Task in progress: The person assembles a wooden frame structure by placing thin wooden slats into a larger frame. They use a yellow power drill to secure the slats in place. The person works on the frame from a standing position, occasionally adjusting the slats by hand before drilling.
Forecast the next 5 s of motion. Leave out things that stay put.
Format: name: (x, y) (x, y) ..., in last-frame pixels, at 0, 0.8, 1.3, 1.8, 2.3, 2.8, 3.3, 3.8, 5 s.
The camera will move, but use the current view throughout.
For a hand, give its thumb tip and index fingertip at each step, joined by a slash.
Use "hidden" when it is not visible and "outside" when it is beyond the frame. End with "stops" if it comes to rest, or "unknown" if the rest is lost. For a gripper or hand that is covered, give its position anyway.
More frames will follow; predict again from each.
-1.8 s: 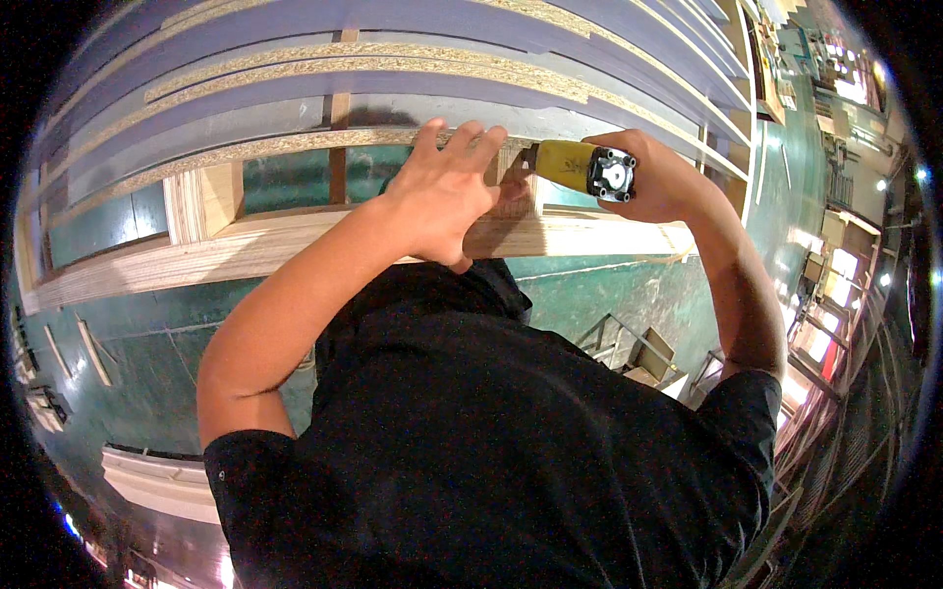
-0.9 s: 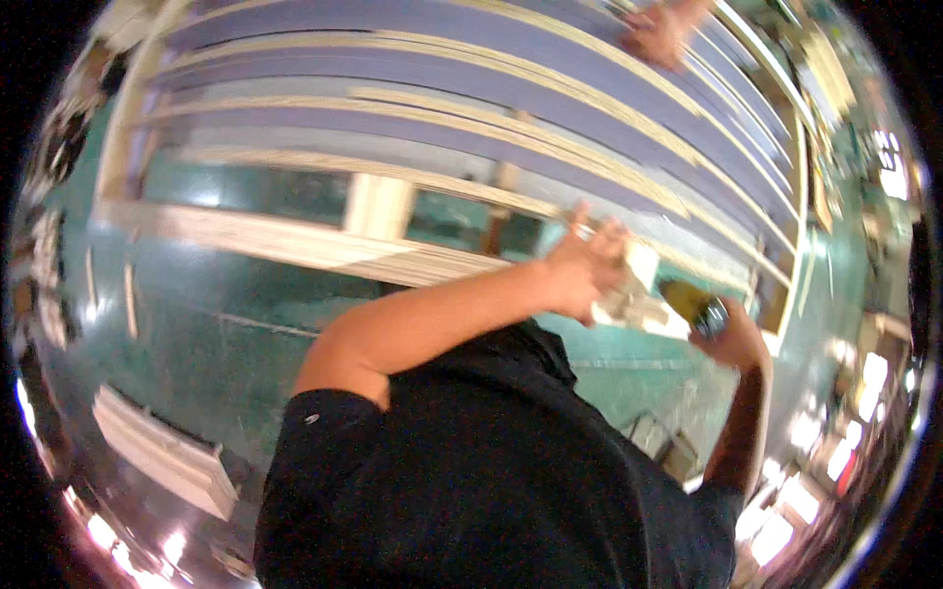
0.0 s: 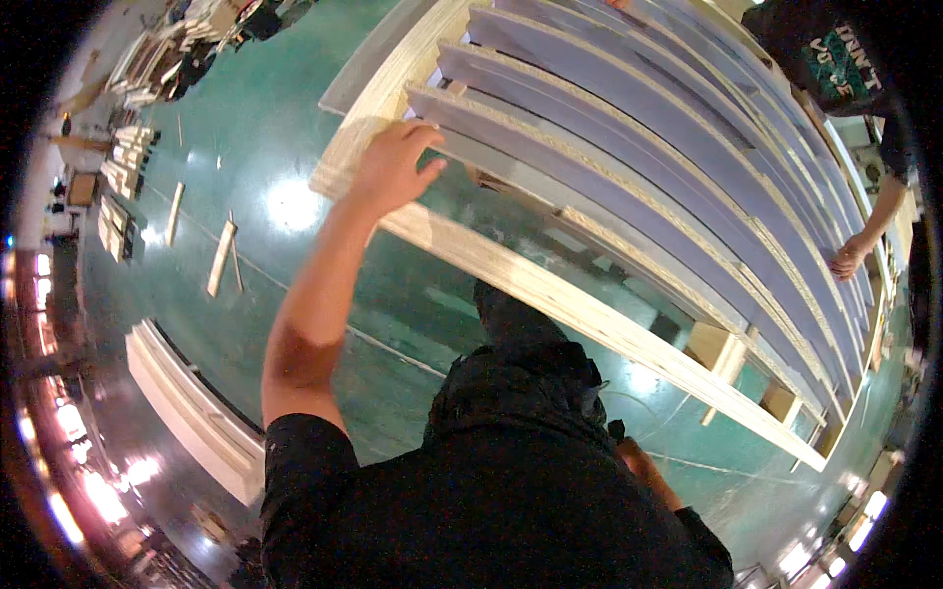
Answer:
yellow pneumatic nail gun: (617, 434) (466, 382) (371, 383) (374, 358) (368, 103) (393, 99) (391, 110) (364, 114) (372, 98)
left hand: (441, 165)/(440, 142) (445, 104)/(457, 103) (435, 108)/(458, 87) (383, 87)/(448, 88) (390, 94)/(437, 107) (389, 96)/(436, 108) (388, 98)/(438, 112) (470, 70)/(518, 63) (493, 73)/(522, 77)
right hand: (604, 442)/(610, 449) (447, 377)/(453, 380) (363, 373)/(362, 379) (348, 347)/(368, 346) (332, 106)/(371, 103) (358, 100)/(390, 102) (357, 111)/(388, 112) (330, 112)/(362, 117) (343, 114)/(370, 115)

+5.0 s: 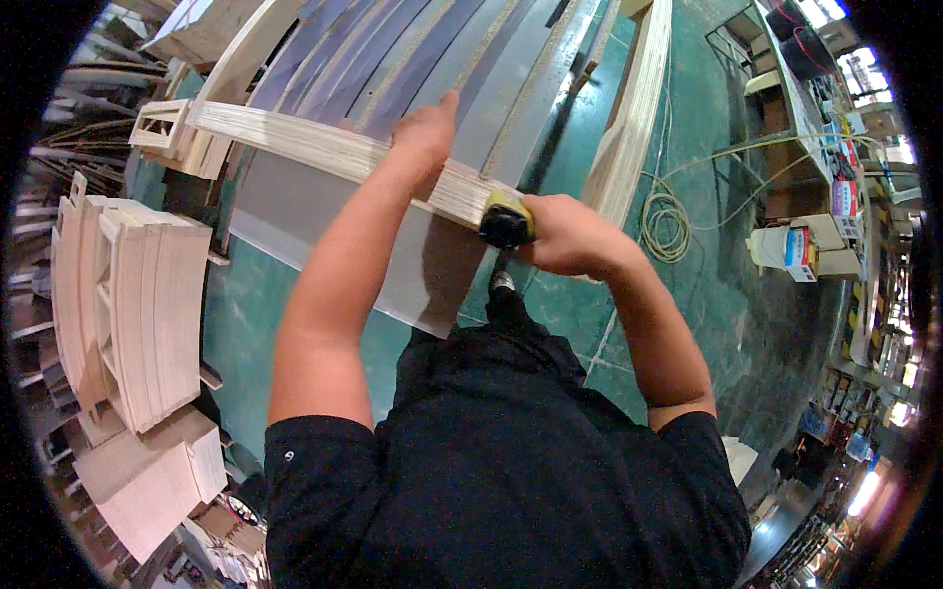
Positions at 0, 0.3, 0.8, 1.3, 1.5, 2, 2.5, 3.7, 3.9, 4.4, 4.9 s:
yellow pneumatic nail gun: (505, 221) (535, 219) (477, 171) (471, 145) (470, 146) (478, 155) (488, 186) (471, 181) (493, 185) (408, 134) (400, 131)
left hand: (440, 130)/(443, 105) (447, 168)/(453, 112) (409, 204)/(452, 130) (415, 201)/(454, 135) (417, 200)/(456, 135) (416, 197)/(454, 135) (403, 122)/(400, 82) (375, 154)/(396, 84) (352, 180)/(398, 100) (358, 182)/(399, 106) (363, 183)/(401, 105)
right hand: (528, 249)/(524, 223) (544, 248)/(539, 222) (488, 202)/(477, 170) (469, 181)/(465, 158) (466, 182)/(462, 159) (479, 190)/(475, 170) (487, 222)/(486, 204) (481, 215)/(481, 202) (495, 220)/(487, 199) (408, 162)/(409, 145) (394, 160)/(401, 140)

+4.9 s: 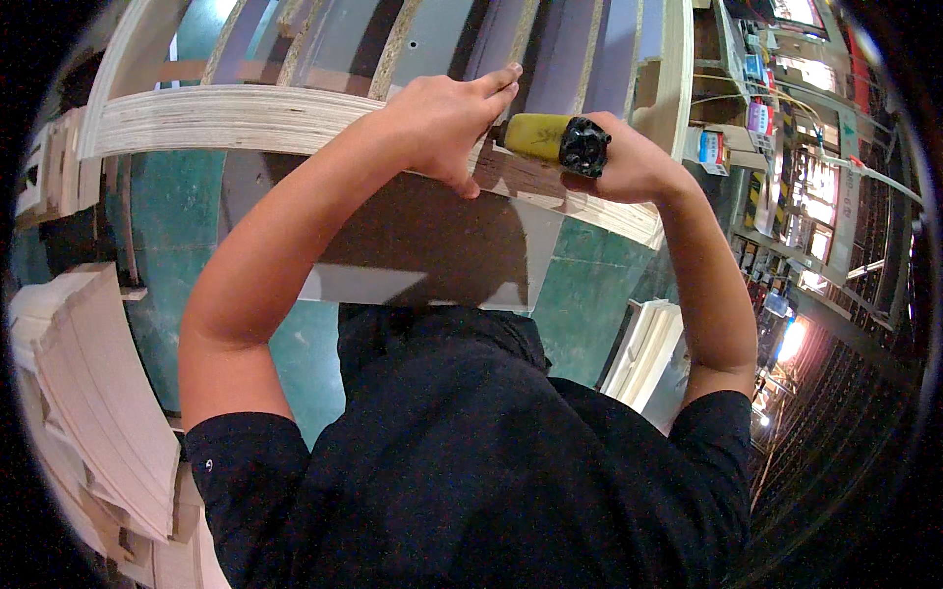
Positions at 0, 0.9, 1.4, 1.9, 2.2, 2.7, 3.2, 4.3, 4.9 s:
yellow pneumatic nail gun: (556, 141) (571, 188) (527, 184) (505, 180) (515, 178) (524, 185) stops
left hand: (461, 185)/(508, 85) (461, 82)/(467, 13) (372, 46)/(386, 1) (365, 41)/outside (359, 50)/outside (378, 29)/outside (382, 37)/outside (382, 33)/outside (377, 46)/outside
right hand: (564, 184)/(554, 152) (578, 229)/(563, 193) (554, 214)/(534, 191) (535, 209)/(526, 193) (541, 214)/(531, 195) stops

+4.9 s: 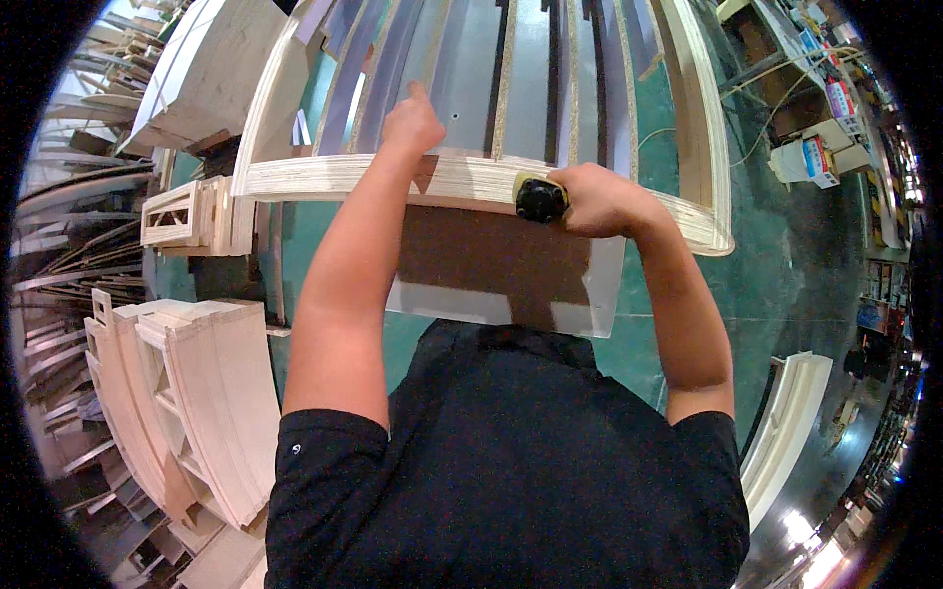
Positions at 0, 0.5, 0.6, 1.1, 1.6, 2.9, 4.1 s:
yellow pneumatic nail gun: (541, 197) (529, 197) (532, 195) (538, 193) (549, 201) (460, 140) (505, 176)
left hand: (428, 121)/(413, 91) (416, 130)/(410, 116) (417, 130)/(410, 115) (419, 133)/(412, 117) (432, 150)/(410, 101) (422, 206)/(443, 127) (433, 185)/(440, 108)
right hand: (566, 220)/(558, 203) (562, 216)/(555, 204) (563, 215)/(555, 203) (566, 214)/(557, 201) (570, 226)/(560, 202) (467, 172)/(460, 155) (513, 209)/(507, 187)

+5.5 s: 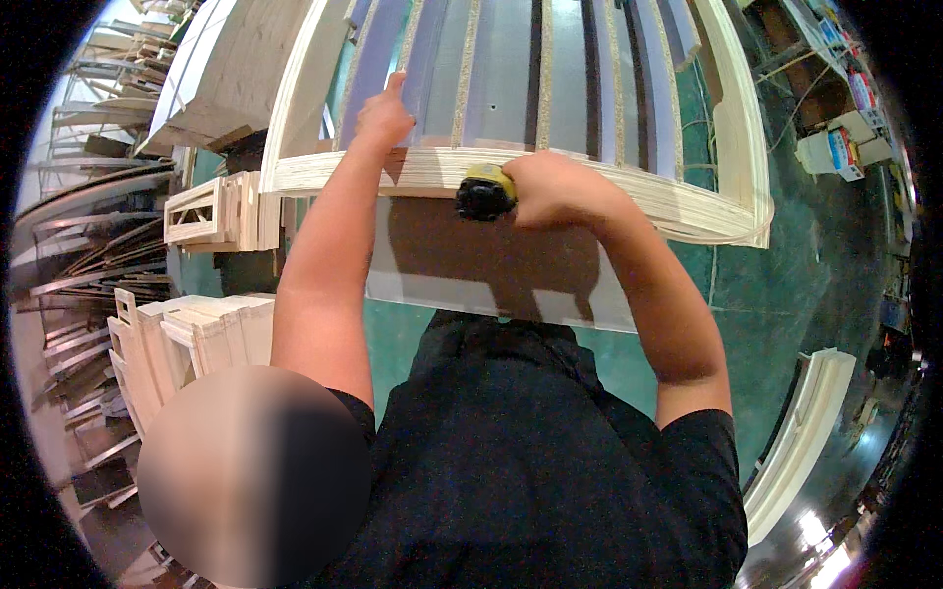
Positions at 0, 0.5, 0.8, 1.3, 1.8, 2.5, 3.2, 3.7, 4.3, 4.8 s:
yellow pneumatic nail gun: (485, 194) (538, 182) (486, 153) (443, 134) (437, 133) (460, 162) (414, 162) (408, 160) (434, 158) (430, 156)
left hand: (408, 114)/(401, 77) (429, 125)/(416, 77) (395, 197)/(414, 113) (400, 194)/(416, 120) (401, 197)/(419, 121) (408, 156)/(408, 92) (365, 114)/(364, 80) (364, 117)/(363, 81) (377, 114)/(375, 79) (388, 100)/(376, 74)
right hand: (525, 213)/(523, 199) (559, 211)/(543, 186) (501, 190)/(488, 166) (455, 166)/(447, 153) (447, 165)/(441, 148) (472, 190)/(466, 174) (441, 186)/(447, 175) (441, 186)/(451, 178) (455, 195)/(456, 177) (451, 190)/(450, 176)

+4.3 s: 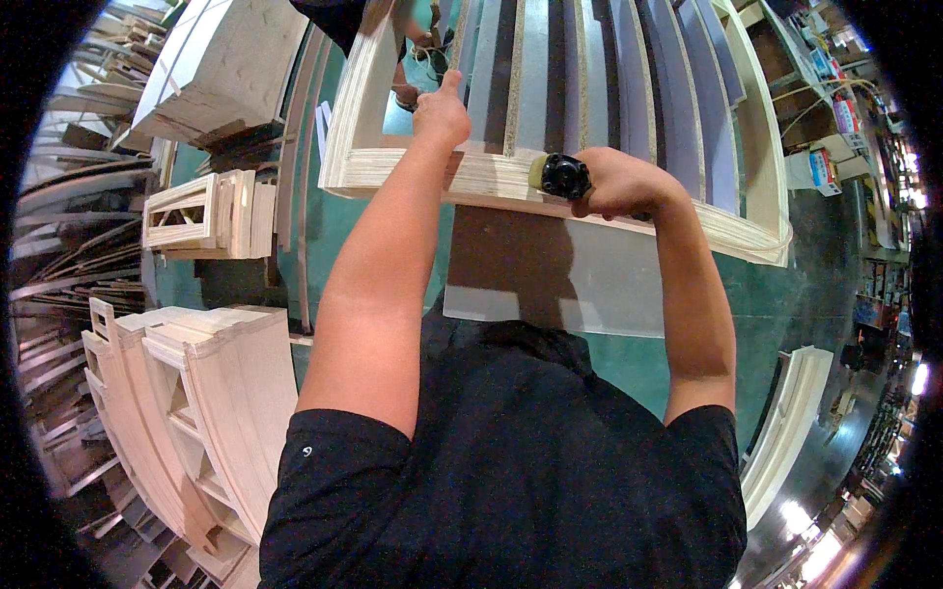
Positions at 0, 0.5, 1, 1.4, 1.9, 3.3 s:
yellow pneumatic nail gun: (560, 175) (561, 173) (562, 157) (492, 133) (494, 136) (520, 170)
left hand: (453, 115)/(452, 76) (470, 102)/(452, 71) (432, 207)/(456, 120) (436, 201)/(458, 131) stops
right hand: (583, 215)/(581, 198) (586, 211)/(578, 196) (581, 193)/(563, 178) (506, 167)/(494, 152) (509, 166)/(495, 150) (535, 207)/(522, 180)

